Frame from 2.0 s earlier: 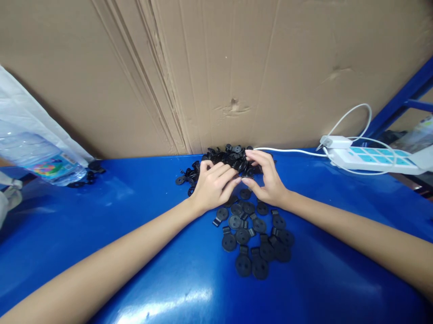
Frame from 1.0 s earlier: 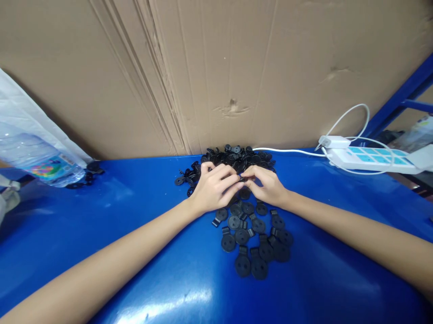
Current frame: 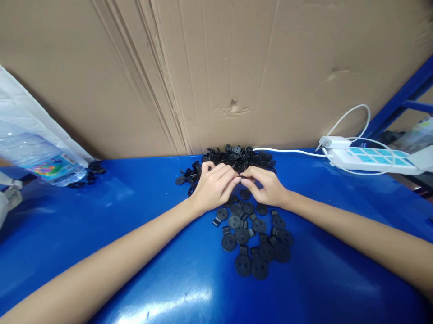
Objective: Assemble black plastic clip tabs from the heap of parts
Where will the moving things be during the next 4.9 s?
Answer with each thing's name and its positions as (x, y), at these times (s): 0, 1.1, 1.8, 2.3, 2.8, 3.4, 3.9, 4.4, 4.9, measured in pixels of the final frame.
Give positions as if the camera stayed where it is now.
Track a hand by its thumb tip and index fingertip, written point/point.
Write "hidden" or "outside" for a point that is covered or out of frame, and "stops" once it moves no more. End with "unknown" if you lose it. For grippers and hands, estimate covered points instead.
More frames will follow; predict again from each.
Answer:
right hand: (243, 182)/(243, 184) (241, 185)/(249, 193) (246, 180)/(247, 188) (244, 181)/(245, 186) (244, 182)/(239, 179) (240, 184)/(240, 184) (245, 181)/(242, 181) (246, 181)/(242, 183) (246, 182)/(235, 176)

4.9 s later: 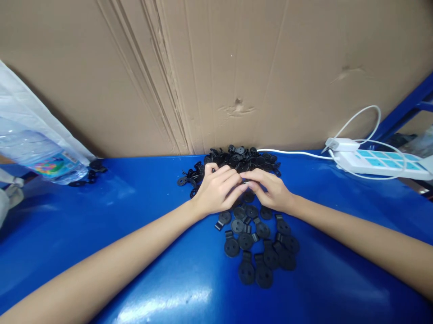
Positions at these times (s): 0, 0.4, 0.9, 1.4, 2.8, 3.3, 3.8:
right hand: (250, 185)/(239, 178) (249, 184)/(241, 171) (249, 183)/(250, 191) (248, 184)/(254, 194) (251, 185)/(245, 182) (251, 186)/(242, 181) (244, 189)/(243, 188)

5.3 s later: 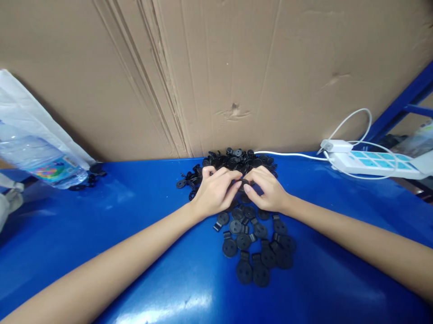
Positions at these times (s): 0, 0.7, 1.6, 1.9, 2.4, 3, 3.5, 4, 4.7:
left hand: (239, 183)/(240, 178) (242, 186)/(236, 187) (242, 186)/(234, 190) (240, 185)/(235, 189) (242, 185)/(237, 186) (241, 183)/(237, 179) (241, 186)/(235, 188) stops
right hand: (245, 186)/(247, 189) (247, 185)/(247, 191) (247, 186)/(247, 192) (248, 185)/(242, 186) (248, 184)/(243, 184) (247, 184)/(243, 187) (246, 185)/(240, 182) (244, 186)/(251, 195) (246, 187)/(249, 195)

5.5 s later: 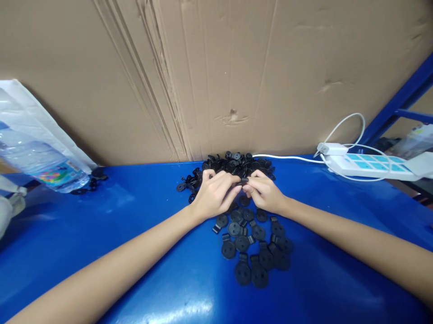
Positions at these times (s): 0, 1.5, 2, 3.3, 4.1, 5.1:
black plastic clip tab: (244, 182) (244, 179) (239, 200) hidden hidden hidden
left hand: (239, 187)/(238, 184) (237, 184)/(237, 184) (229, 180)/(234, 172) (230, 178)/(233, 172) (236, 182)/(234, 172) (242, 185)/(233, 179)
right hand: (244, 186)/(249, 196) (244, 185)/(240, 176) (237, 192)/(236, 194) (243, 186)/(232, 185) (246, 183)/(240, 177) (242, 182)/(238, 172)

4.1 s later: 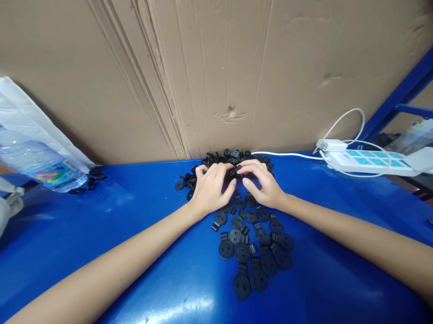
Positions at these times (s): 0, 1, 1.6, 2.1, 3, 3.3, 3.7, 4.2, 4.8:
black plastic clip tab: (234, 172) (237, 177) (240, 174) (239, 178) stops
left hand: (234, 180)/(233, 170) (240, 183)/(232, 178) (237, 180)/(234, 180) stops
right hand: (244, 181)/(239, 176) (240, 181)/(237, 171) (246, 178)/(242, 169) (240, 185)/(237, 179) (241, 183)/(241, 184) (243, 181)/(247, 187) (244, 180)/(248, 187) (245, 179)/(242, 185) (242, 183)/(244, 188)

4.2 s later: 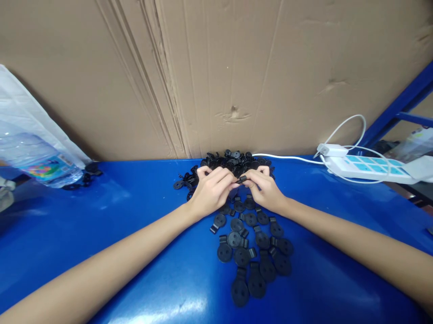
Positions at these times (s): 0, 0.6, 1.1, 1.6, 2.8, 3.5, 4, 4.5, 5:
left hand: (235, 181)/(232, 184) (237, 183)/(234, 182) (238, 184)/(231, 189) (240, 187)/(233, 189) (240, 188)/(229, 191) (241, 189)/(229, 192) (239, 185)/(230, 189) stops
right hand: (246, 179)/(242, 185) (243, 183)/(244, 189) (243, 184)/(240, 185) (245, 183)/(246, 189) (240, 189)/(241, 194) (244, 186)/(245, 192) (244, 183)/(240, 185) (245, 182)/(237, 170) (245, 183)/(240, 181)

